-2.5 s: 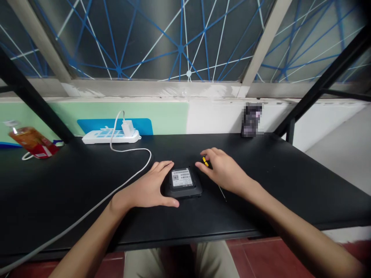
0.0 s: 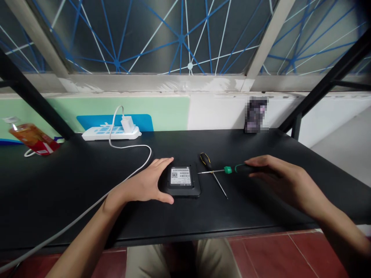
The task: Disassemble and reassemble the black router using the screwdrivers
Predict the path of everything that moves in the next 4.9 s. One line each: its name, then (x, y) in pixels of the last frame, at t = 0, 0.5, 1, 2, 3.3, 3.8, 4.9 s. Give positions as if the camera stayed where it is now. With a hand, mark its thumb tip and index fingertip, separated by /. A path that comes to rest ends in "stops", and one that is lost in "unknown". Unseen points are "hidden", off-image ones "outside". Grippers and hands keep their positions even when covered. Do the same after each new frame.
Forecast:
green and black screwdriver: (233, 169) (222, 159) (227, 163) (232, 168) stops
left hand: (174, 201)/(174, 159) (174, 202)/(175, 160) (175, 201)/(174, 159) (176, 202)/(173, 159) (174, 201)/(176, 160) (172, 205)/(175, 167) (175, 205)/(176, 159)
right hand: (253, 174)/(249, 167) (256, 153)/(237, 160) (252, 163)/(244, 162) (238, 180)/(240, 173) (175, 150)/(190, 166) (179, 148)/(189, 165) (199, 205)/(190, 157)

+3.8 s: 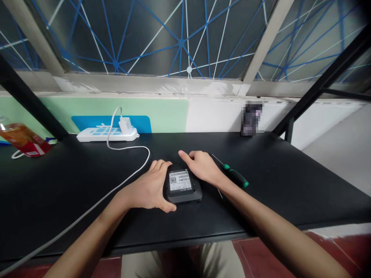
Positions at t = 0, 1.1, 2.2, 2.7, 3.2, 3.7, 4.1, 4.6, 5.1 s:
black router cover with white label and inner metal plate: (183, 185) (182, 184) (183, 182) (197, 163) (195, 167) (191, 170) (197, 169) (187, 155) (188, 156)
black router shell with green circuit board: hidden (181, 189) (181, 189) (182, 185) (151, 194) (154, 193) stops
left hand: (172, 208)/(175, 169) (175, 208)/(175, 161) (177, 204)/(178, 159) (173, 208)/(170, 158) (134, 216)/(144, 165) (188, 196)/(189, 155) (198, 190)/(204, 151) (191, 176)/(192, 133) (191, 175)/(186, 137)
right hand: (179, 150)/(188, 167) (199, 208)/(190, 159) (196, 210)/(187, 157) (207, 186)/(206, 142) (204, 188)/(204, 144) (199, 193)/(197, 147) (200, 192)/(200, 145) (190, 186)/(190, 134) (189, 183)/(191, 136)

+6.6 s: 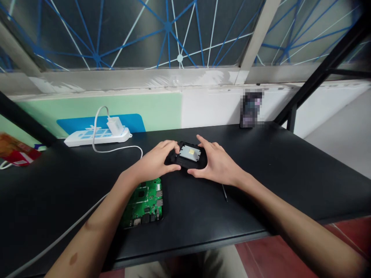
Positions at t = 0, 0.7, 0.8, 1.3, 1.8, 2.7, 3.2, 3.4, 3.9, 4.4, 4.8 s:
black router cover with white label and inner metal plate: (188, 155) (187, 154) (187, 156) (190, 193) stops
yellow and black screwdriver: (221, 172) (221, 172) (221, 172) (221, 172) (221, 172) (215, 166) (209, 162) (208, 163) (204, 165) stops
left hand: (180, 166)/(178, 157) (180, 166)/(181, 148) (180, 171)/(183, 144) (186, 223)/(187, 168) (190, 224)/(185, 170) stops
right hand: (190, 170)/(198, 135) (191, 171)/(195, 134) (191, 174)/(193, 134) (203, 221)/(187, 166) (206, 165)/(209, 153) (205, 147)/(206, 141) (211, 149)/(221, 130) (209, 151)/(222, 132) (208, 153)/(219, 134) stops

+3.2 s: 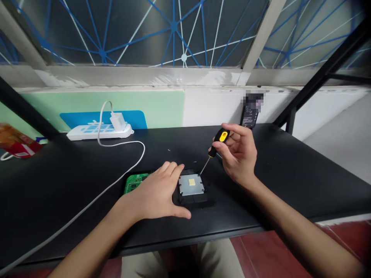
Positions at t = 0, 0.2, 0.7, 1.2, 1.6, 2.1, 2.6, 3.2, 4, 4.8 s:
yellow and black screwdriver: (213, 151) (213, 151) (211, 153) (211, 155) (211, 155) (210, 154) (209, 155) stops
right hand: (212, 145)/(223, 127) (211, 147)/(223, 128) (210, 149)/(221, 130) (210, 151)/(222, 133) (211, 151)/(221, 132) (210, 152)/(220, 132) (210, 151)/(218, 133) (208, 149)/(214, 134) (200, 156)/(212, 137) (204, 154)/(212, 139)

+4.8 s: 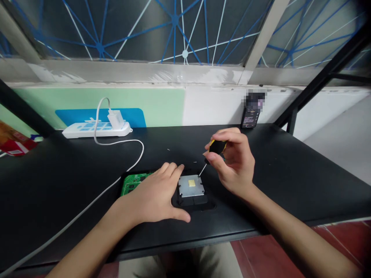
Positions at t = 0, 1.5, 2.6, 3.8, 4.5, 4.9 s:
right hand: (206, 155)/(214, 138) (212, 157)/(217, 139) (202, 160)/(220, 142) (207, 154)/(221, 134) (218, 149)/(225, 129) (219, 149)/(224, 131)

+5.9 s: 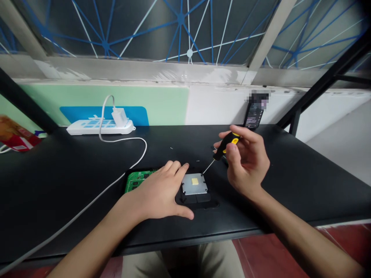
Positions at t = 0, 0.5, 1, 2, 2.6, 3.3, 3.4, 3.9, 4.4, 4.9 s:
yellow and black screwdriver: (219, 154) (214, 143) (211, 143) (223, 163) (222, 164) (222, 167) (221, 167) (221, 168) stops
left hand: (193, 216)/(191, 165) (191, 218)/(188, 173) (196, 190)/(187, 163) (196, 219)/(189, 170) (196, 222)/(189, 171) (195, 220)/(188, 170) stops
right hand: (227, 146)/(231, 128) (228, 137)/(235, 125) (223, 136)/(228, 129) (228, 147)/(229, 131) (229, 149)/(229, 132) (228, 152)/(230, 135) (229, 153)/(232, 134) (229, 154)/(232, 137) (243, 156)/(235, 145) (223, 156)/(228, 143)

